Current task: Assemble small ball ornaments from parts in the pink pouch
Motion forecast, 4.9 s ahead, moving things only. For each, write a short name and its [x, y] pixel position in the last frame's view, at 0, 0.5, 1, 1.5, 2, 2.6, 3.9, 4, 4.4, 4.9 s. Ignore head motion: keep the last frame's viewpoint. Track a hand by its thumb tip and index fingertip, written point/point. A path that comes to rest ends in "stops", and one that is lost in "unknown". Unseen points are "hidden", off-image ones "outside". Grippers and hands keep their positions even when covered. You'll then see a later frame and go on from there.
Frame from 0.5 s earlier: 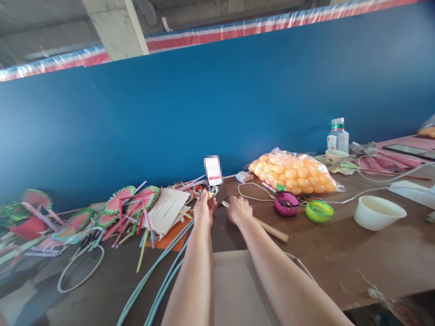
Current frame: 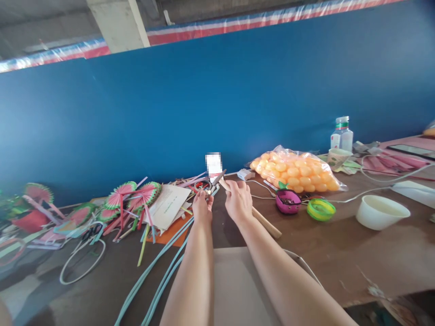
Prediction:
wooden-handled hammer: [249, 206] [252, 207] [251, 208] [251, 209] [250, 209] [250, 209] [261, 225] stops
small round metallic ornament: [207, 193] [209, 194] [209, 194] [209, 195] [208, 195] [208, 195] [218, 187] stops
left hand: [203, 190]/[203, 189] [205, 190]/[204, 190] [205, 190]/[204, 190] [205, 190]/[204, 190] [204, 190]/[204, 190] [204, 190]/[204, 190] [215, 185]/[215, 180] stops
right hand: [230, 192]/[227, 183] [227, 193]/[221, 184] [227, 194]/[222, 184] [226, 194]/[221, 185] [227, 194]/[221, 185] [227, 193]/[222, 185] [224, 184]/[221, 186] [223, 185]/[221, 186] [220, 187]/[222, 185] [227, 181]/[223, 188]

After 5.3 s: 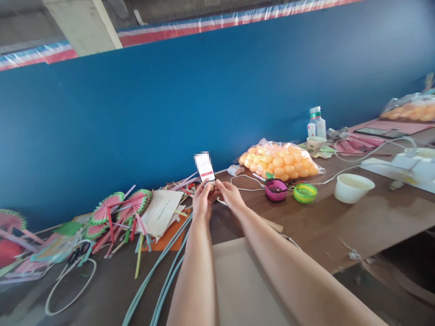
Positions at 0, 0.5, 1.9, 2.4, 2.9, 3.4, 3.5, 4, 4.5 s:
tiny metal part: hidden hidden hidden [269, 172] [252, 169] [213, 185] [217, 186] stops
left hand: [210, 183]/[208, 179] [210, 186]/[209, 186] [209, 187]/[208, 187] [208, 187]/[208, 187] [205, 186]/[206, 187] [201, 186]/[201, 186] [201, 186]/[202, 186] [203, 187]/[205, 186] [204, 185]/[204, 181]
right hand: [216, 180]/[214, 188] [226, 175]/[224, 177] [280, 185]/[275, 187] [275, 174]/[268, 174] [251, 172]/[250, 171] [214, 183]/[215, 182] [217, 183]/[219, 182] stops

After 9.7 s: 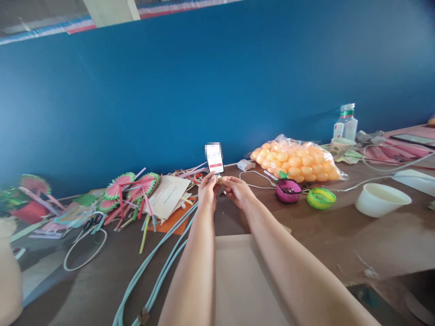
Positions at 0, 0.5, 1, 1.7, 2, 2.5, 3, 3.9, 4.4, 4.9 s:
wooden-handled hammer: [286, 228] [286, 228] [286, 228] [286, 228] [286, 228] [286, 228] [286, 228] [286, 228] [286, 228] [257, 214]
small round metallic ornament: [219, 180] [219, 180] [219, 180] [219, 180] [220, 180] [220, 180] [216, 180] [217, 180] [213, 182] [209, 187]
left hand: [217, 175]/[215, 172] [217, 175]/[215, 172] [217, 175]/[215, 172] [218, 175]/[216, 172] [219, 175]/[217, 172] [219, 175]/[217, 172] [210, 172]/[216, 173] [216, 175]/[218, 175] [206, 173]/[213, 176] [205, 180]/[205, 181]
right hand: [221, 179]/[223, 181] [221, 180]/[224, 181] [221, 180]/[224, 182] [220, 180]/[225, 181] [220, 180]/[225, 181] [219, 179]/[225, 182] [226, 177]/[228, 180] [225, 179]/[226, 181] [227, 183]/[227, 184] [231, 199]/[232, 193]

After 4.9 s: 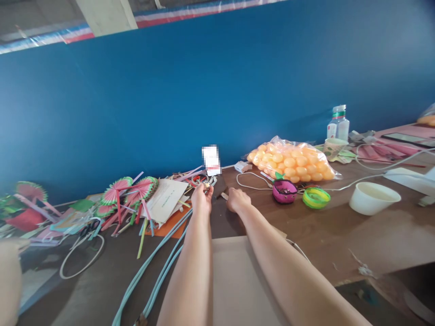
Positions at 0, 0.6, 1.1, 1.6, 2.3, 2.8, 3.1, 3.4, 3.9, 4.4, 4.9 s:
wooden-handled hammer: [253, 216] [248, 199] [248, 197] stops
right hand: [229, 201]/[229, 195] [224, 185]/[219, 178] stops

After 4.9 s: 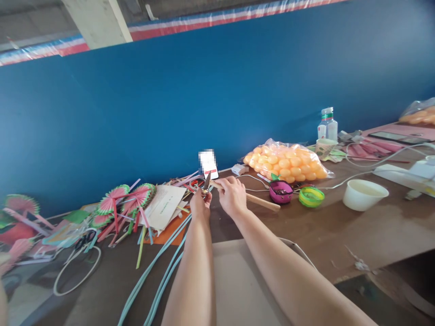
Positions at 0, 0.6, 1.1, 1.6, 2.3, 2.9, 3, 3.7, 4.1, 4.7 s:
wooden-handled hammer: [246, 197] [250, 202] [252, 211] stops
small round metallic ornament: [205, 193] [203, 193] [205, 192] [214, 186] [214, 184] stops
left hand: [199, 188]/[200, 189] [197, 189]/[199, 189] [201, 188]/[202, 189] [210, 184]/[212, 182] [217, 183]/[216, 180] [216, 183]/[217, 181] [216, 183]/[217, 181] [209, 181]/[214, 181] stops
right hand: [220, 188]/[215, 182] [225, 191]/[221, 185] [222, 197]/[220, 192] [212, 192]/[212, 182] [216, 189]/[214, 179] [216, 191]/[215, 178] [216, 191]/[215, 179] [217, 182]/[217, 178] [216, 182]/[214, 178] [214, 184]/[214, 179]

